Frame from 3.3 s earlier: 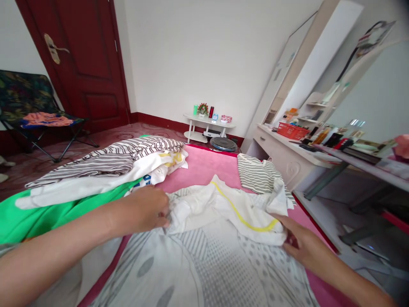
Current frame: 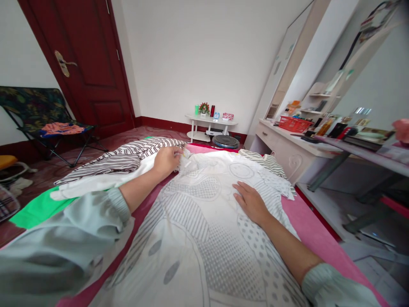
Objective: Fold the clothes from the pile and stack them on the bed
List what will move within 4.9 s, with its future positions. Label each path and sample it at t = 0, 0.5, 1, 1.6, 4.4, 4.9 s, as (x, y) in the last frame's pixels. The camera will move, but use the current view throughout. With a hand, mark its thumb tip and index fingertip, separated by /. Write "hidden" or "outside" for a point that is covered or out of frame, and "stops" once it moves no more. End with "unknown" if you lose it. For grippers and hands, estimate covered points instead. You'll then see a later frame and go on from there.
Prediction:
white T-shirt with grey print and yellow trim: (214, 223) (229, 229) (206, 233) (195, 232) (224, 207) (225, 210)
left hand: (178, 154)/(181, 152) (216, 258)/(224, 251) (141, 243)/(141, 230) (138, 239)/(120, 238) (201, 191)/(203, 179) (201, 191)/(207, 183)
right hand: (236, 194)/(234, 186) (236, 193)/(233, 186) (214, 178)/(221, 174) (210, 145)/(209, 143) (222, 141)/(225, 133) (214, 168)/(209, 161)

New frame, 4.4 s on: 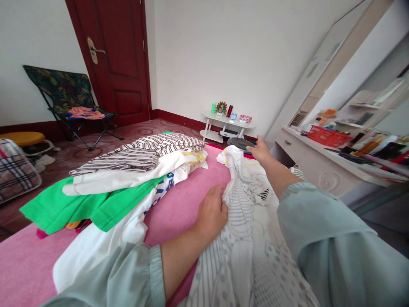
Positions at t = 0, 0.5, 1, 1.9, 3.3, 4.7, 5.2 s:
white T-shirt with grey print and yellow trim: (246, 226) (249, 230) (239, 224) (248, 227) (251, 262) (269, 250) (266, 239)
left hand: (223, 203)/(225, 189) (222, 203)/(229, 194) (224, 207)/(231, 199) (223, 201)/(227, 197) (219, 204)/(225, 196) (253, 222)/(252, 203) (252, 223)/(252, 206)
right hand: (247, 146)/(252, 137) (236, 176)/(231, 167) (220, 155)/(221, 159) unknown

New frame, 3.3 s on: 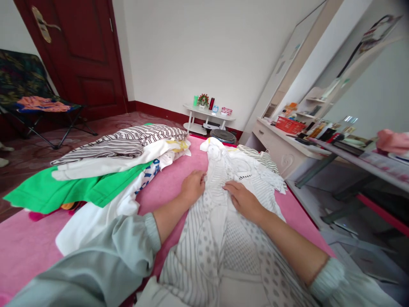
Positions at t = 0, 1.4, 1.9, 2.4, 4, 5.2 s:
white T-shirt with grey print and yellow trim: (227, 220) (240, 211) (238, 203) (236, 216) (229, 217) (226, 199)
left hand: (202, 183)/(207, 176) (228, 192)/(228, 180) (228, 193)/(228, 182) (225, 182)/(226, 171) (223, 159)/(222, 159) (219, 161)/(218, 158)

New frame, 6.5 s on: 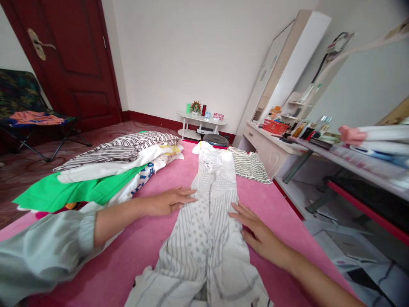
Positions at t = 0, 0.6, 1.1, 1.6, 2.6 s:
white T-shirt with grey print and yellow trim: (210, 220) (210, 214) (213, 185) (214, 182) (206, 209)
left hand: (186, 208)/(199, 201) (165, 293)/(176, 301) unknown
right hand: (242, 230)/(229, 213) (252, 290)/(233, 280) (234, 171)/(232, 172) (227, 190)/(228, 179) (229, 190)/(233, 185)

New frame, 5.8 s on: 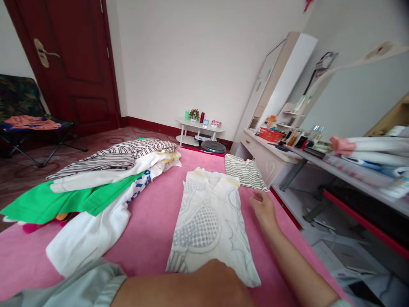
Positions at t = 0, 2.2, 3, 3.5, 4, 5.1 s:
right hand: (249, 197)/(250, 190) (257, 245)/(255, 250) (236, 276)/(244, 294) (216, 205)/(219, 191) unknown

